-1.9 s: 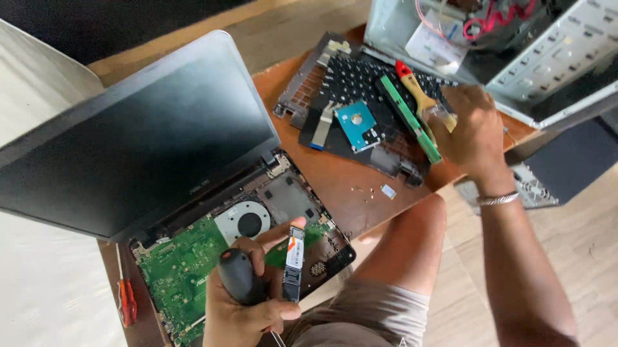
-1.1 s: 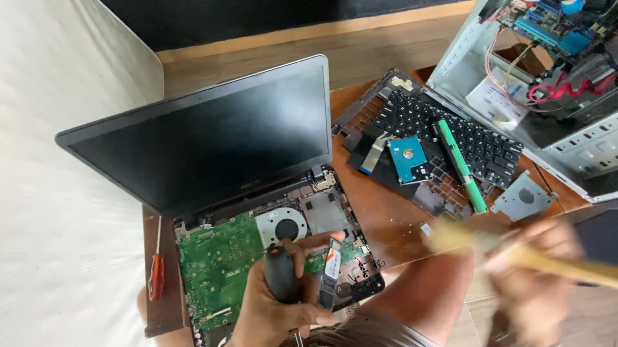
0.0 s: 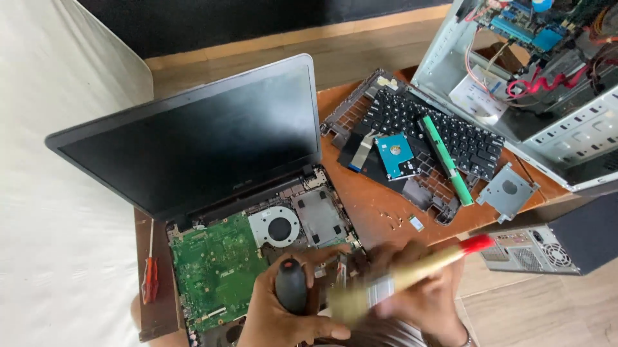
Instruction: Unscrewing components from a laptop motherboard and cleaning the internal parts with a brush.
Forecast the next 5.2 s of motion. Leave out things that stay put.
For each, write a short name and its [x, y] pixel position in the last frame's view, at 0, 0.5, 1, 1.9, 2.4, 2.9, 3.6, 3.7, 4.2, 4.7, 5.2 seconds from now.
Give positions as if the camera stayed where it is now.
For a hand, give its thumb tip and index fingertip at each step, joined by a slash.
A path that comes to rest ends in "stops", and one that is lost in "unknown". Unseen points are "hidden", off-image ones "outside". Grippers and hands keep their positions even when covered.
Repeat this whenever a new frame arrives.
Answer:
wooden paintbrush with red tip: [408, 277] [441, 255] [378, 284] [395, 255] [393, 255] [398, 263] [417, 281] [419, 291] [383, 274] [507, 135] [481, 128]
M.2 SSD stick with white label: [341, 274] [331, 284] [319, 265] [300, 237] [315, 242] [316, 256] [334, 304] [336, 310] [339, 285] [478, 145] [475, 142]
black-handled screwdriver: [293, 291] [297, 292] [314, 297] [280, 276] [290, 281] [289, 284] [286, 288] [287, 290] [289, 294] [283, 291] [259, 279]
left hand: [353, 326]/[307, 289] [350, 314]/[326, 251] [357, 326]/[318, 238] [293, 244]/[300, 227] [303, 256]/[311, 240] [308, 273]/[315, 240] [342, 329]/[324, 245] [344, 328]/[324, 246] [348, 322]/[325, 263] [330, 299]/[312, 263] [287, 277]/[285, 254]
right hand: [376, 311]/[416, 270] [397, 275]/[409, 254] [362, 317]/[350, 296] [350, 240]/[379, 248] [344, 240]/[376, 251] [352, 250]/[385, 260] [381, 284]/[395, 276] [403, 297]/[398, 294] [363, 269]/[350, 267] [484, 139]/[493, 148] [470, 136]/[483, 142]

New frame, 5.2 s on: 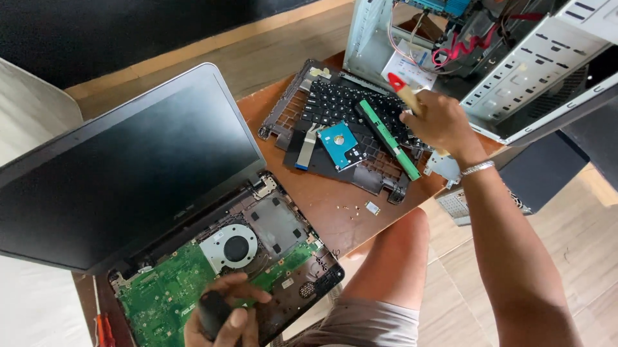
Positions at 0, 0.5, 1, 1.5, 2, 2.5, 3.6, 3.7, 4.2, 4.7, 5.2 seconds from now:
wooden paintbrush with red tip: [415, 105] [386, 116] [394, 126] stops
black-handled screwdriver: [216, 316] [211, 328] outside [394, 258] [358, 246] [352, 248] [329, 248] [334, 252] [324, 251] [345, 261] [351, 254]
left hand: [245, 306]/[243, 280] [237, 309]/[234, 290] [242, 339]/[240, 332] [309, 325]/[291, 288] [319, 306]/[309, 256] [307, 291]/[307, 255] [303, 291]/[307, 257] [304, 293]/[307, 256] [306, 294]/[306, 255] stops
right hand: [406, 116]/[418, 119] [387, 114]/[396, 123] outside [367, 269]/[372, 247] [357, 253]/[378, 251] [363, 251]/[354, 239] [352, 238]/[344, 235] [365, 246]/[358, 239] [344, 277]/[354, 252] [379, 273]/[372, 261] [386, 257]/[378, 227]

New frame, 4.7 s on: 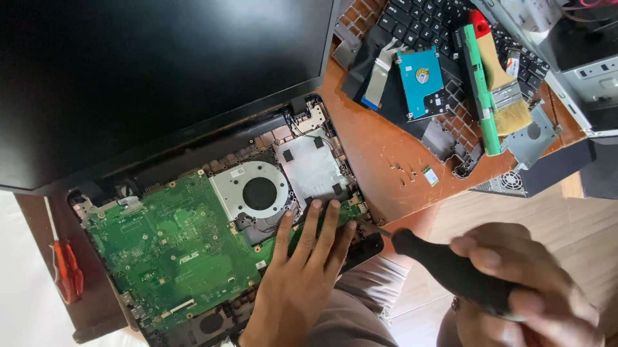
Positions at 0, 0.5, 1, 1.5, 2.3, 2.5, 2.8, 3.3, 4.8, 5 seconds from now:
black-handled screwdriver: [440, 263] [450, 256] [449, 253] [449, 251] [453, 256] [453, 255] [465, 253] [462, 266] [449, 264] [446, 268]
left hand: [338, 262]/[351, 221] [339, 265]/[352, 221] [338, 264]/[351, 221] [339, 264]/[352, 221] [341, 265]/[351, 222] [344, 263]/[352, 222] [346, 267]/[354, 223] [346, 273]/[355, 221] [354, 214]/[364, 223] [359, 214]/[363, 219]
right hand: [488, 292]/[507, 290] [517, 283]/[512, 239] [513, 285]/[530, 258] [478, 293]/[514, 270] [463, 273]/[547, 247] [469, 292]/[532, 276] [490, 287]/[553, 290] [468, 301]/[552, 304] [447, 272]/[447, 241] [442, 275]/[442, 244]

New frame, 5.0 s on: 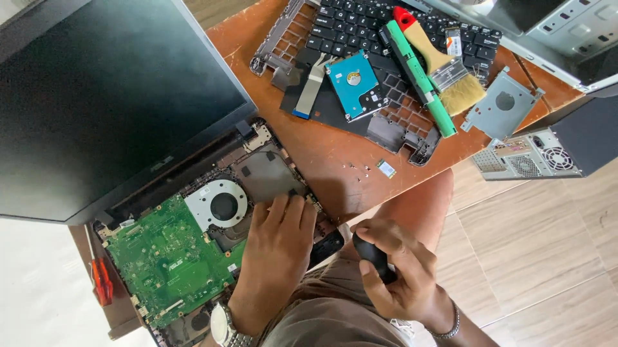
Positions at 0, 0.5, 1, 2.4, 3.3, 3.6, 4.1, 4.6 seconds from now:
left hand: [301, 214]/[307, 219] [313, 213]/[311, 220] [309, 214]/[311, 218] [317, 223]/[308, 214] [315, 217]/[310, 214] [318, 223]/[310, 212] [312, 223]/[307, 211] [315, 217]/[309, 217]

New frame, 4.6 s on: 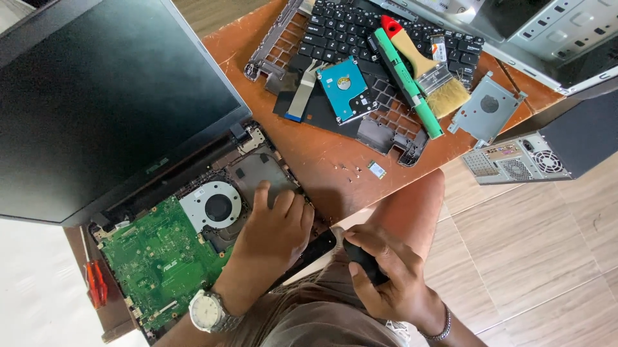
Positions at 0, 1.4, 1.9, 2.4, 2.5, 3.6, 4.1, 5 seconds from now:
black-handled screwdriver: [361, 258] [342, 248] [334, 249] [331, 229] [329, 232] [382, 300] [340, 300] [245, 299]
opened ASUS laptop: [163, 178] [161, 183] [156, 181] [150, 179] [153, 177] [139, 180] [133, 182] [140, 178]
left hand: [308, 216]/[302, 216] [120, 255]/[110, 245] [124, 265]/[122, 258] [134, 275]/[130, 264] [140, 274]/[131, 263] [189, 330]/[141, 271] [193, 344]/[125, 281] [198, 296]/[193, 281]
right hand: [355, 262]/[350, 236] [319, 261]/[319, 242] [321, 256]/[317, 231] [319, 239]/[316, 213] [318, 240]/[314, 214] [360, 325]/[354, 297] unknown

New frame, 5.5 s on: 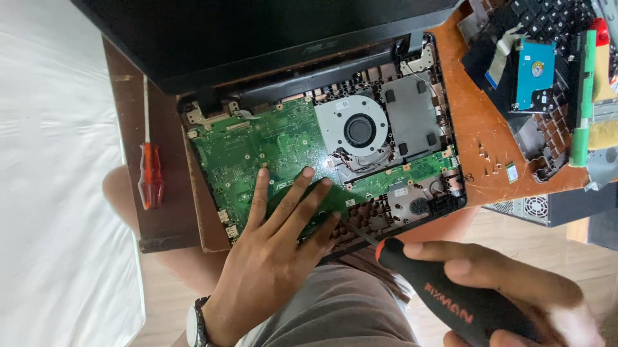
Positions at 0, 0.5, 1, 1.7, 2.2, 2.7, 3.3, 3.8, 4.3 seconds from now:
black-handled screwdriver: [435, 289] [425, 291] [442, 276] [440, 283] [445, 278] [452, 269] [443, 282] stops
right hand: [499, 323]/[451, 267] [500, 334]/[455, 275] [546, 295]/[483, 243] [530, 310]/[507, 267] [536, 299]/[531, 254] [538, 299]/[541, 254] [524, 291]/[520, 261] [484, 308]/[507, 270] [495, 320]/[512, 281]

